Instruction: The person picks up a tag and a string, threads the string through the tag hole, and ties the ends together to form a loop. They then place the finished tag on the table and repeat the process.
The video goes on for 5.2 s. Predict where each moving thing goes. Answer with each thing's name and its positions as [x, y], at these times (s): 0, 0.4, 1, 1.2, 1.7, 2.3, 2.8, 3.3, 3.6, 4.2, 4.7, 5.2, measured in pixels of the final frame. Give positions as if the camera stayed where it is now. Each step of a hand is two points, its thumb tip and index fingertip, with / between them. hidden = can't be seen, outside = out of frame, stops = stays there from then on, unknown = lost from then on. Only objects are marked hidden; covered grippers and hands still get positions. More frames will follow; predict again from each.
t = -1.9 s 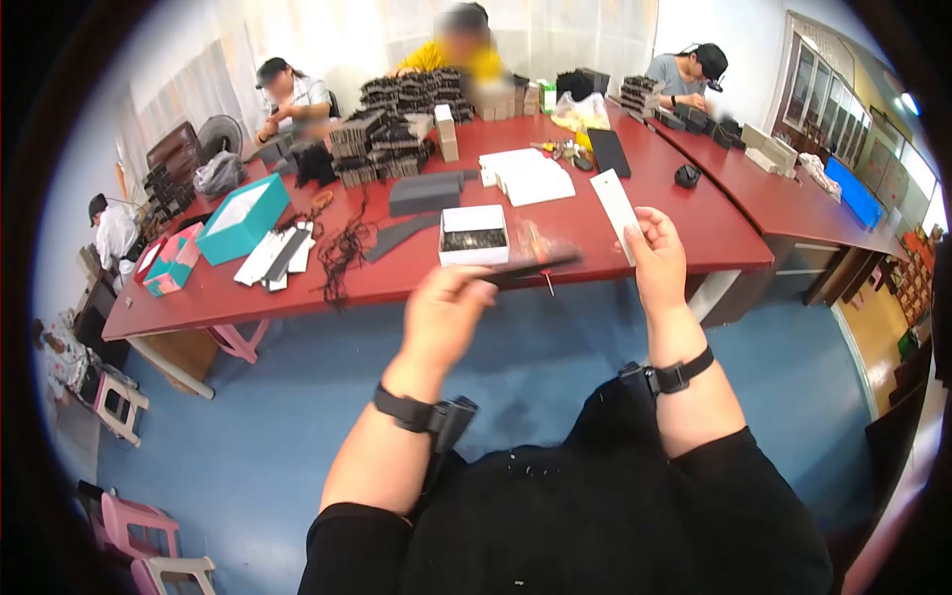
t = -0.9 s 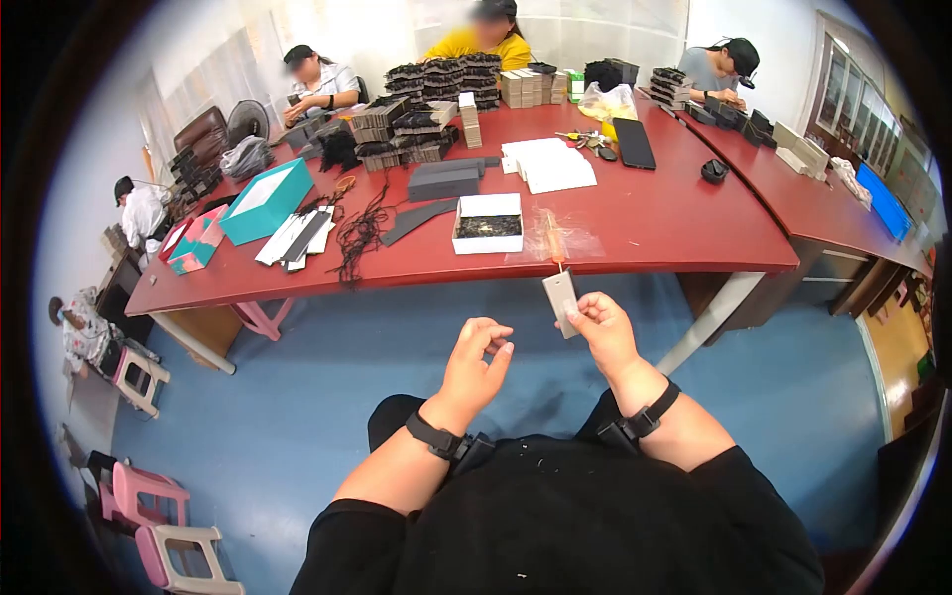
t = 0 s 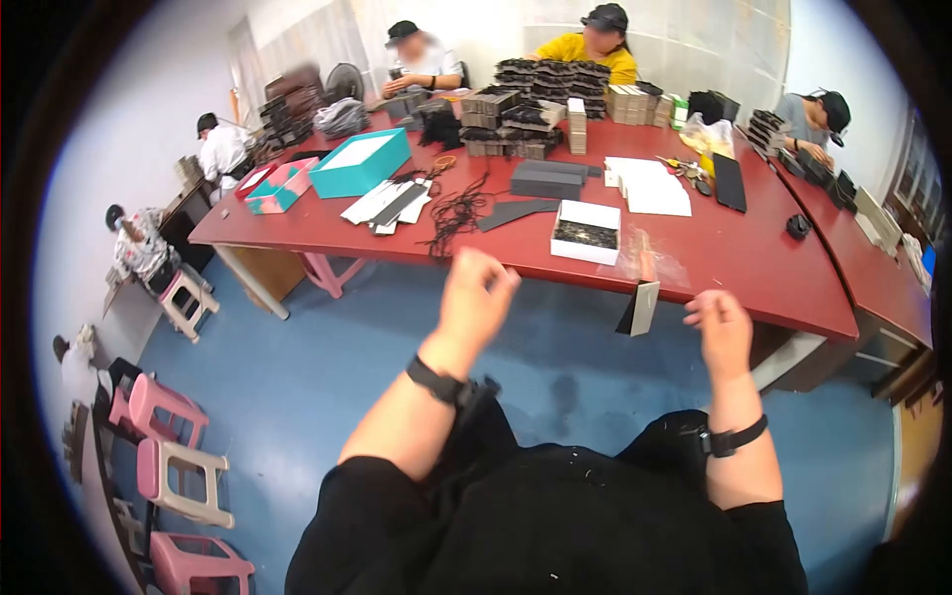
black string: hidden hidden [432, 127] [479, 176] [623, 356] [628, 423] [684, 321] [693, 329] [706, 319] [627, 371] [598, 399] [594, 404]
bundle of black strings: [457, 213] [457, 213] [457, 213] [457, 213] [457, 213] [457, 213] [490, 217] [475, 218] stops
small safety pin: hidden hidden hidden hidden hidden hidden hidden hidden hidden [628, 311] [600, 327] [600, 340]
left hand: [512, 276]/[499, 278] [465, 234]/[456, 233] [421, 57]/[424, 56] [557, 118]/[560, 103] [598, 362]/[593, 356] [599, 385]/[593, 381] [507, 267]/[511, 253] [586, 246]/[586, 232] [589, 235]/[586, 229] [616, 309]/[618, 302] [591, 337]/[593, 326] [607, 349]/[603, 315]
right hand: [707, 293]/[697, 302] [712, 250]/[707, 257] [719, 248]/[713, 254] [743, 234]/[730, 212] [642, 351]/[638, 354] [613, 386]/[611, 386] [701, 243]/[698, 246] [694, 251]/[692, 255] [692, 251]/[691, 255] [637, 320]/[642, 325] [598, 341]/[609, 347] [612, 334]/[608, 328]

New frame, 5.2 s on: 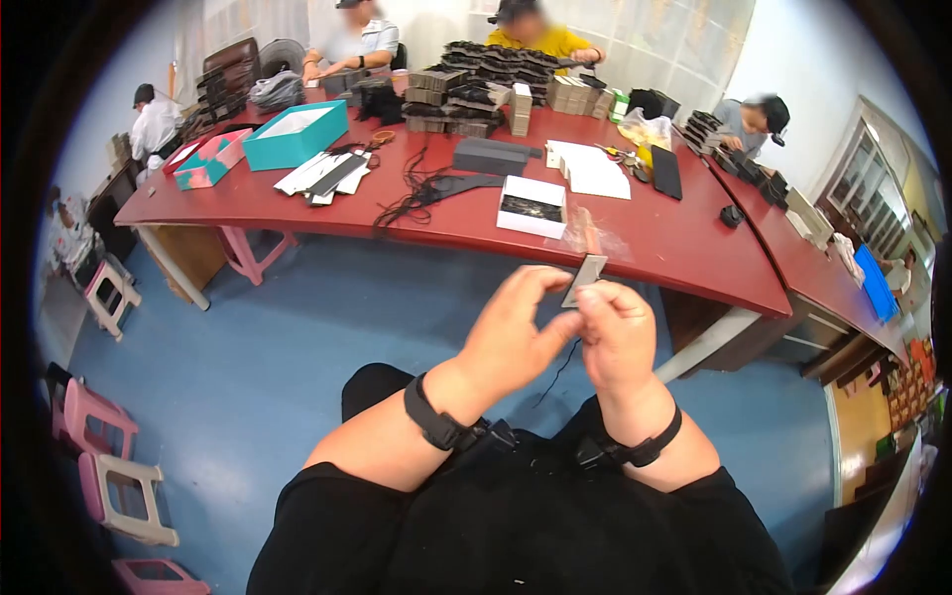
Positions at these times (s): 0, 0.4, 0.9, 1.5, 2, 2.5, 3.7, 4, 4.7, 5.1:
black string: [562, 369] [686, 268] [556, 369] [580, 378] [586, 372] hidden [579, 348] [587, 338] [580, 314] [574, 314]
small safety pin: [563, 305] [562, 316] [560, 328] [560, 334] hidden hidden [565, 303] [572, 301] [578, 313] [569, 312]
left hand: [572, 313]/[568, 279] [529, 325]/[529, 329] [549, 332]/[557, 323] [554, 339]/[558, 325] [542, 334]/[543, 320] [561, 347]/[549, 341] [573, 313]/[572, 308] [572, 314]/[570, 302] [578, 327]/[578, 317] [574, 319]/[571, 311]
right hand: [577, 298]/[572, 292] [693, 274]/[686, 278] [590, 310]/[585, 306] [567, 330]/[561, 334] [564, 337]/[560, 338] [574, 343]/[581, 336] [582, 300]/[573, 303] [587, 305]/[580, 304] [586, 318]/[594, 312] [581, 321]/[584, 317]

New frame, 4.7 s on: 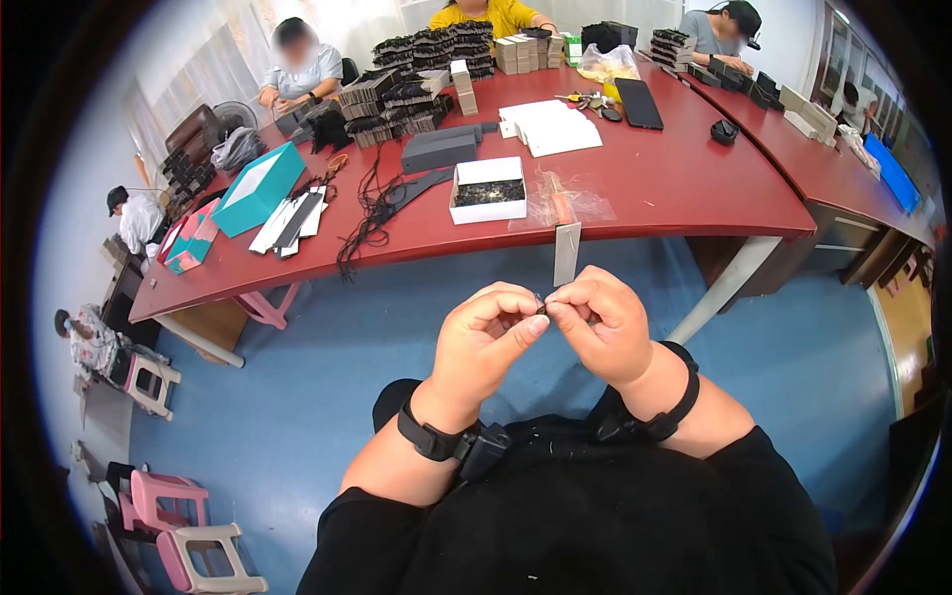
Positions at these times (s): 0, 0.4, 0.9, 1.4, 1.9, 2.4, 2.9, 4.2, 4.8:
black string: [541, 308] [538, 309] [541, 319] [554, 356] [555, 317] [548, 330] [569, 382] [550, 316] [536, 316]
small safety pin: [538, 308] [532, 307] [538, 317] [551, 350] [538, 318] [544, 330] [566, 376] [546, 316] [525, 309]
left hand: [542, 324]/[540, 312] [539, 314]/[533, 305] [536, 328]/[530, 314] [548, 351]/[550, 340] [540, 329]/[526, 303] [543, 337]/[524, 323] [565, 370]/[555, 366] [543, 331]/[540, 314] [516, 315]/[515, 308]
right hand: [551, 310]/[555, 302] [548, 313]/[550, 308] [549, 326]/[555, 321] [564, 353]/[567, 347] [555, 327]/[555, 315] [560, 328]/[559, 330] [578, 382]/[580, 371] [556, 319]/[551, 314] [552, 318]/[550, 322]

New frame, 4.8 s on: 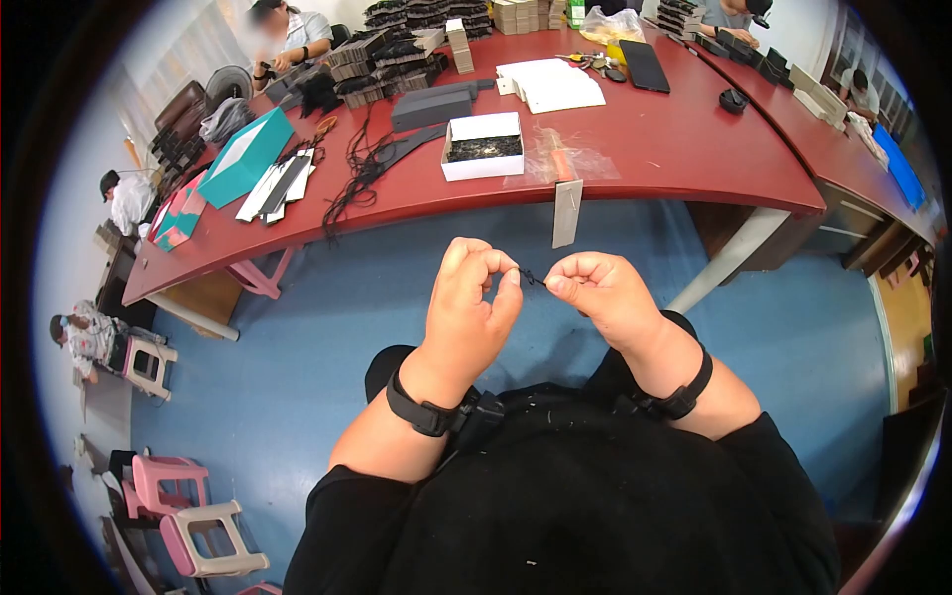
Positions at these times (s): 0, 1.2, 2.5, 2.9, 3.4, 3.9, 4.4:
black string: [533, 278] [549, 245] [541, 350] [538, 309] [542, 302] [541, 220] [543, 242]
small safety pin: [521, 271] hidden hidden hidden [524, 294] [490, 233] hidden
left hand: [511, 277]/[509, 269] [506, 273]/[508, 277] [535, 313]/[540, 300] [529, 299]/[533, 308] [520, 295]/[528, 301] [479, 228]/[481, 233] [516, 261]/[514, 269]
right hand: [550, 281]/[547, 285] [561, 261]/[560, 253] [546, 312]/[546, 321] [545, 315]/[545, 320] [558, 306]/[551, 308] [585, 200]/[580, 210] [562, 220]/[562, 206]

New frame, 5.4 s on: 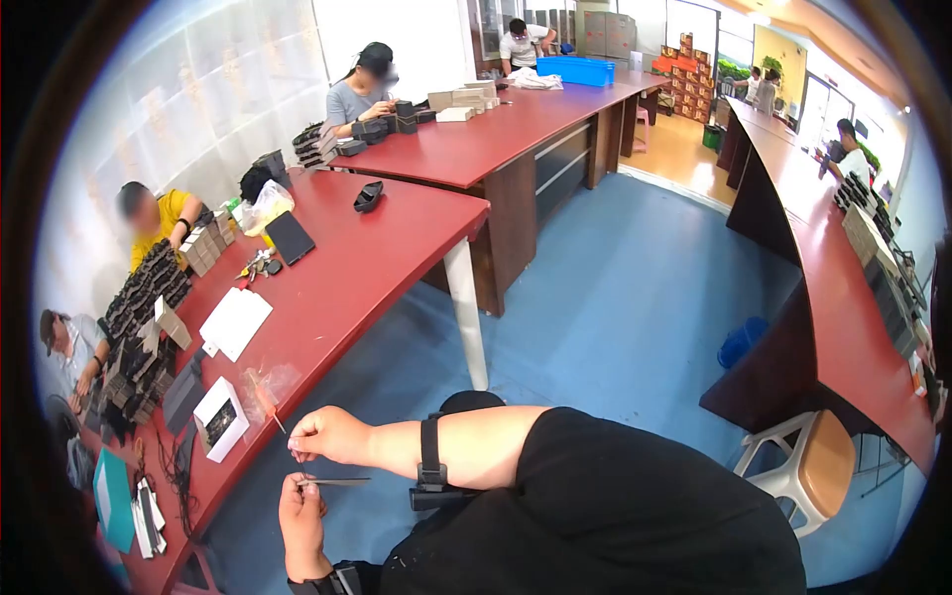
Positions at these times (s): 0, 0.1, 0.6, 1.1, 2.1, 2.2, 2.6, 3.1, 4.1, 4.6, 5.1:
white paper tag: [330, 482] [329, 480] [330, 498] [332, 517] [301, 506] [301, 502] [116, 448] [143, 486] hidden hidden hidden
black string: [299, 466] [300, 463] [303, 482] [306, 503] hidden hidden hidden hidden hidden hidden hidden
bundle of black strings: [176, 476] [176, 476] [176, 476] [176, 476] [176, 476] [176, 476] [176, 476] [176, 476] [191, 492] [167, 485] hidden
left hand: [312, 485]/[312, 481] [310, 483]/[310, 477] [290, 485]/[282, 467] [348, 520]/[319, 490] [316, 511]/[290, 487] [316, 515]/[285, 484] [127, 455]/[116, 451] [157, 499]/[145, 494] [195, 463]/[179, 453] [158, 487]/[146, 475] [175, 467]/[168, 476]
right hand: [291, 442]/[295, 452] [292, 435]/[294, 446] [302, 494]/[288, 489] [306, 499]/[306, 506] [283, 428]/[276, 443] [277, 421]/[272, 437] [271, 369]/[265, 363] [270, 376]/[267, 369] [269, 377]/[269, 371] [268, 379]/[270, 373] [270, 370]/[269, 362]

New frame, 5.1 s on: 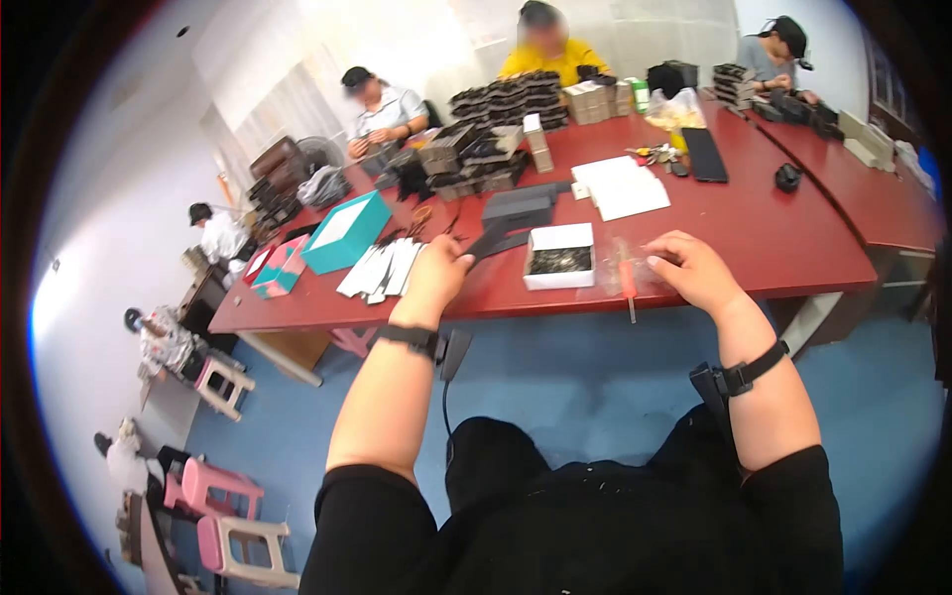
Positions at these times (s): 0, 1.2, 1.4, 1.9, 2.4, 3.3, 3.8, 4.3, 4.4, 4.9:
black paper tag: [485, 241] [453, 250] [452, 251] [476, 312] [635, 343] hidden hidden hidden hidden hidden
white paper tag: hidden [631, 225] [634, 226] [699, 224] [670, 350] [629, 320] stops
thin stack of white tags: hidden [628, 228] [634, 232] [651, 227] stops
black string: hidden hidden hidden hidden hidden hidden [414, 304] [383, 237] [364, 199] hidden
left hand: [467, 257]/[453, 258] [469, 263]/[454, 253] [467, 262]/[453, 253] [460, 286]/[457, 277] [624, 317]/[627, 301] [431, 336]/[423, 333] [404, 308]/[399, 311] [355, 200]/[350, 196] [332, 157]/[328, 153] [497, 89]/[489, 76]
right hand: [656, 262]/[655, 253] [641, 242]/[641, 215] [653, 236]/[652, 220] [685, 246]/[695, 222] [668, 361]/[678, 341] [681, 334]/[675, 338] [714, 346]/[705, 354] [713, 351]/[704, 359] [712, 350]/[702, 358] [732, 296]/[726, 258]

